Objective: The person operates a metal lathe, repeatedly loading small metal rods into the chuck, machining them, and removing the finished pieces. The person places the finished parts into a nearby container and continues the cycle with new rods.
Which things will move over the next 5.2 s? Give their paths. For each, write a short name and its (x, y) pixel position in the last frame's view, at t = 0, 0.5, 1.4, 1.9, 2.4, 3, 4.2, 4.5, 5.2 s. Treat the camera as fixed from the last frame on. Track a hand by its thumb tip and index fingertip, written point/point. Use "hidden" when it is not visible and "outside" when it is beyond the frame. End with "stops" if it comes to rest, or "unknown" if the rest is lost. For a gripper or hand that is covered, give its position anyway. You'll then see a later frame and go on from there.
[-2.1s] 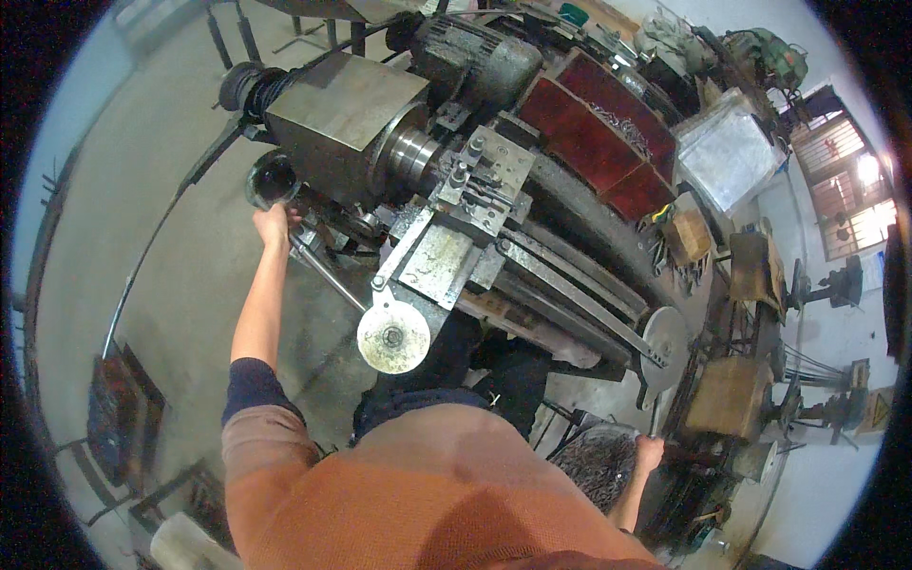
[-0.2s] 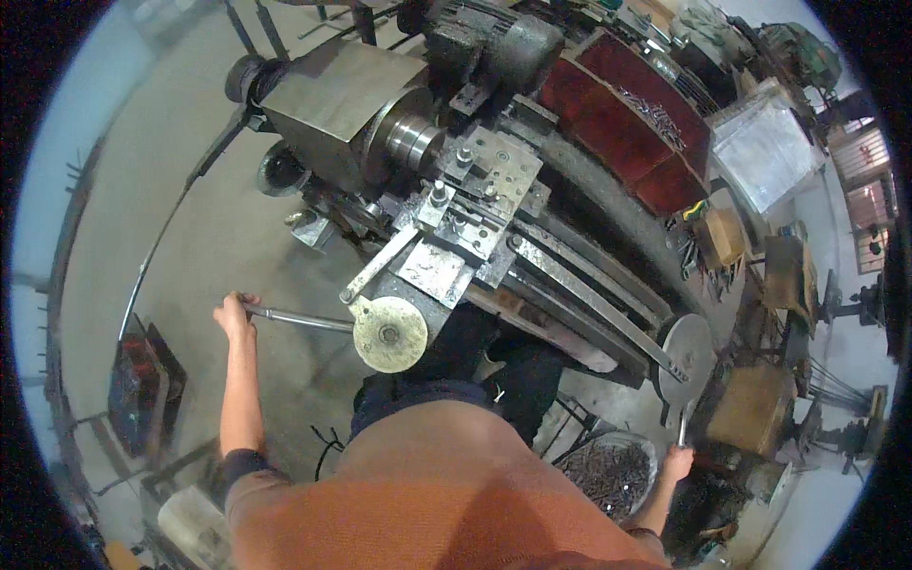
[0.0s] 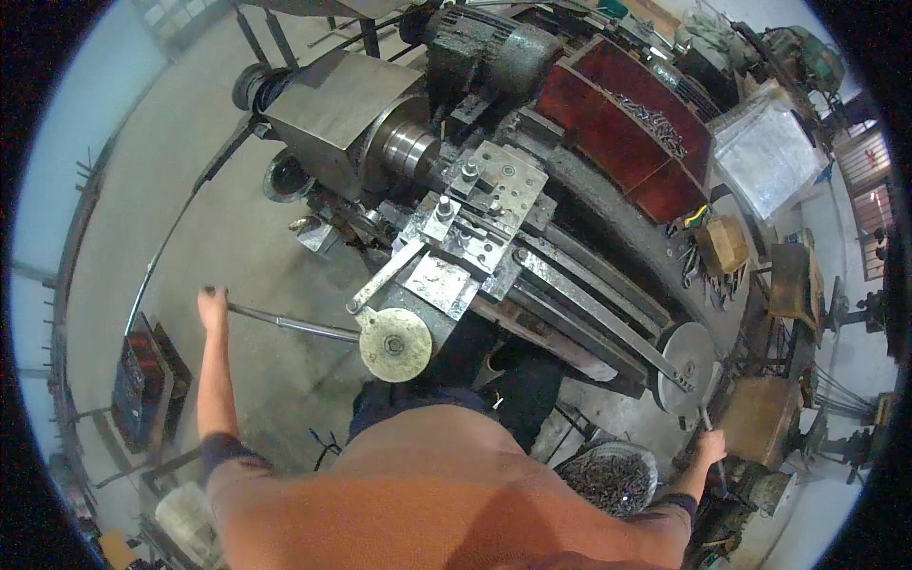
long steel collet lever: (177, 222) (177, 222) (177, 216) (197, 245) (181, 260) (205, 243) (182, 216) stops
small hollow metal rod: hidden hidden (432, 156) (427, 162) (430, 206) (450, 163) hidden hidden hidden
left hand: (228, 292)/(226, 292) (318, 228)/(308, 223) (167, 226)/(159, 226) (214, 259)/(204, 266) (426, 200)/(429, 221) (197, 252)/(190, 249) (225, 189)/(222, 181) (309, 225)/(308, 219) (232, 298)/(237, 295)
right hand: (706, 433)/(711, 436) (658, 446)/(672, 441) (443, 167)/(446, 154) (446, 176)/(436, 159) (443, 253)/(428, 228) (460, 174)/(456, 161) (500, 170)/(488, 149) (651, 284)/(648, 258) (693, 446)/(701, 443)

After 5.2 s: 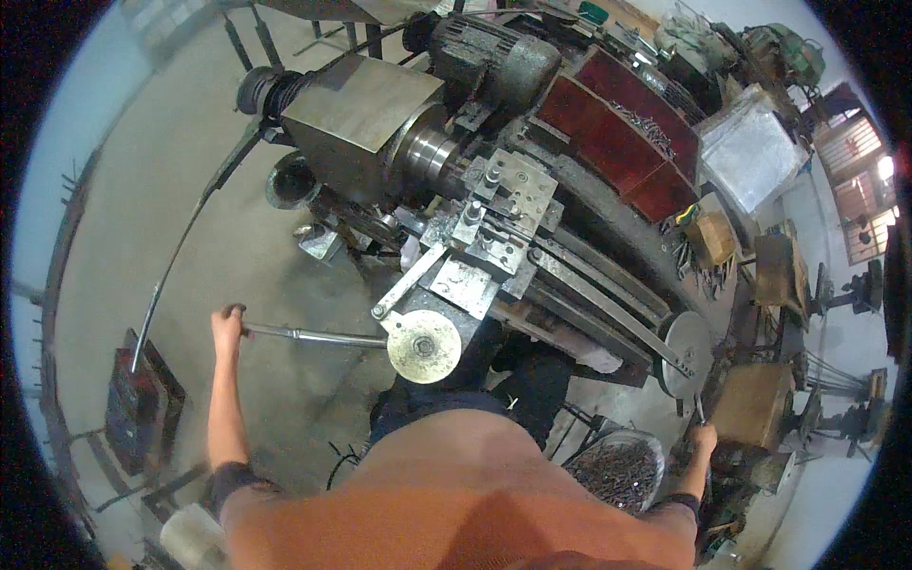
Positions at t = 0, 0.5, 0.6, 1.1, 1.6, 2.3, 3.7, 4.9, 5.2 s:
steel feed lever on a pale disc: (306, 335) (314, 326) (313, 327) (335, 301) (350, 279) (338, 269) stops
steel feed lever on a gray disc: (703, 427) (668, 443) (669, 441) (690, 432) (669, 440) (711, 431) stops
long steel collet lever: (187, 232) (187, 232) (187, 232) (187, 232) (187, 232) (187, 232) (198, 244) (228, 258) (228, 258)
lathe tool carriage: (503, 214) (506, 211) (506, 212) (510, 203) (514, 191) stops
left hand: (237, 310)/(242, 307) (235, 289)/(232, 277) (235, 287)/(231, 276) (278, 250)/(283, 252) (306, 212)/(309, 215) (287, 219)/(291, 223) (200, 267)/(184, 276) (545, 380)/(556, 368) (549, 369)/(561, 359)
right hand: (695, 429)/(702, 427) (659, 451)/(662, 450) (659, 449)/(662, 449) (684, 437)/(690, 442) (656, 447)/(663, 458) (677, 420)/(702, 416) (449, 190)/(450, 176) (558, 430)/(547, 384) (558, 403)/(553, 375)

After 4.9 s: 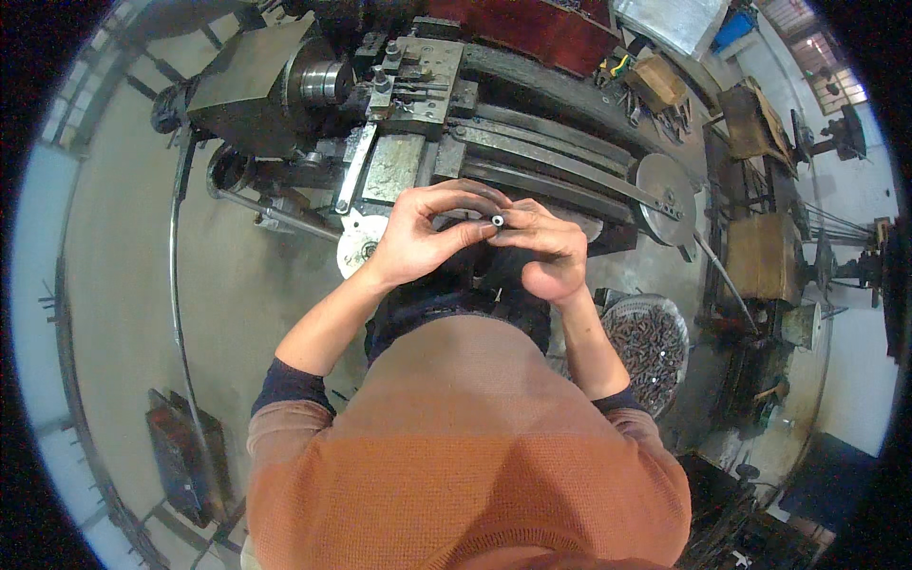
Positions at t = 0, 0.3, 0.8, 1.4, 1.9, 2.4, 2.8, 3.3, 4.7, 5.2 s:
long steel collet lever: (175, 256) (175, 256) (175, 256) (175, 256) (175, 256) (175, 256) (175, 256) (175, 256) (142, 254) (140, 258)
small hollow metal rod: (497, 222) (502, 210) (504, 191) hidden hidden hidden hidden hidden hidden hidden
small hollow metal rod: hidden hidden hidden hidden hidden hidden (594, 235) (473, 171) (362, 85) hidden
left hand: (489, 230)/(498, 214) (491, 218)/(501, 204) (495, 197)/(503, 185) (341, 179)/(343, 175) (297, 188)/(293, 187) (297, 185)/(288, 179) (385, 173)/(382, 155) (472, 184)/(462, 192) (141, 298)/(141, 295) (217, 222)/(213, 223)
right hand: (522, 280)/(497, 237) (521, 257)/(501, 225) (519, 232)/(503, 206) (549, 34)/(546, 3) (640, 307)/(649, 294) (628, 315)/(634, 311) (589, 282)/(592, 243) (503, 225)/(479, 195) (368, 88)/(369, 83) (382, 82)/(367, 67)

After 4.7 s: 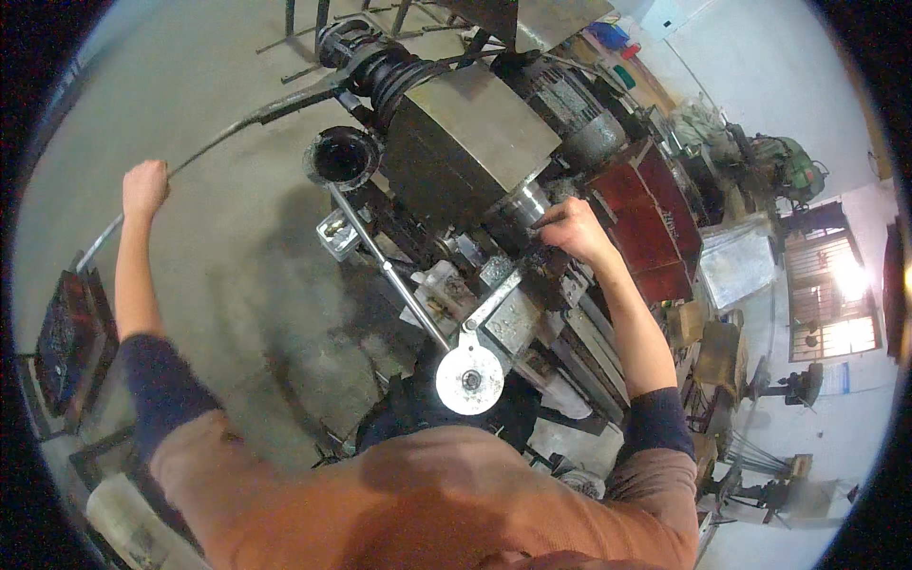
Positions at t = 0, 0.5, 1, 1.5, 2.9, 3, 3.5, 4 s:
steel feed lever on a pale disc: (392, 275) (392, 275) (392, 275) (385, 285) (304, 329) (301, 331) (294, 320) (275, 323)
steel feed lever on a gray disc: (657, 483) (657, 483) (657, 483) (635, 479) (626, 479) (620, 484) (619, 482) (654, 476)
long steel collet lever: (202, 150) (214, 166) stops
lathe tool carriage: (559, 268) (559, 268) (559, 268) (564, 249) (554, 267) (556, 268) (559, 266) (488, 251)
left hand: (160, 187)/(161, 182) (288, 190)/(281, 184) (308, 220)/(304, 210) (347, 190)/(343, 194) (251, 293)/(248, 292) (248, 291)/(247, 291) (252, 280)/(251, 280) (225, 242)/(215, 232)
right hand: (546, 234)/(542, 225) (566, 246)/(565, 224) (657, 422)/(662, 413) (625, 485)/(627, 488) (616, 482)/(619, 490) (608, 489)/(610, 496) (610, 486)/(611, 496) (644, 464)/(654, 468)

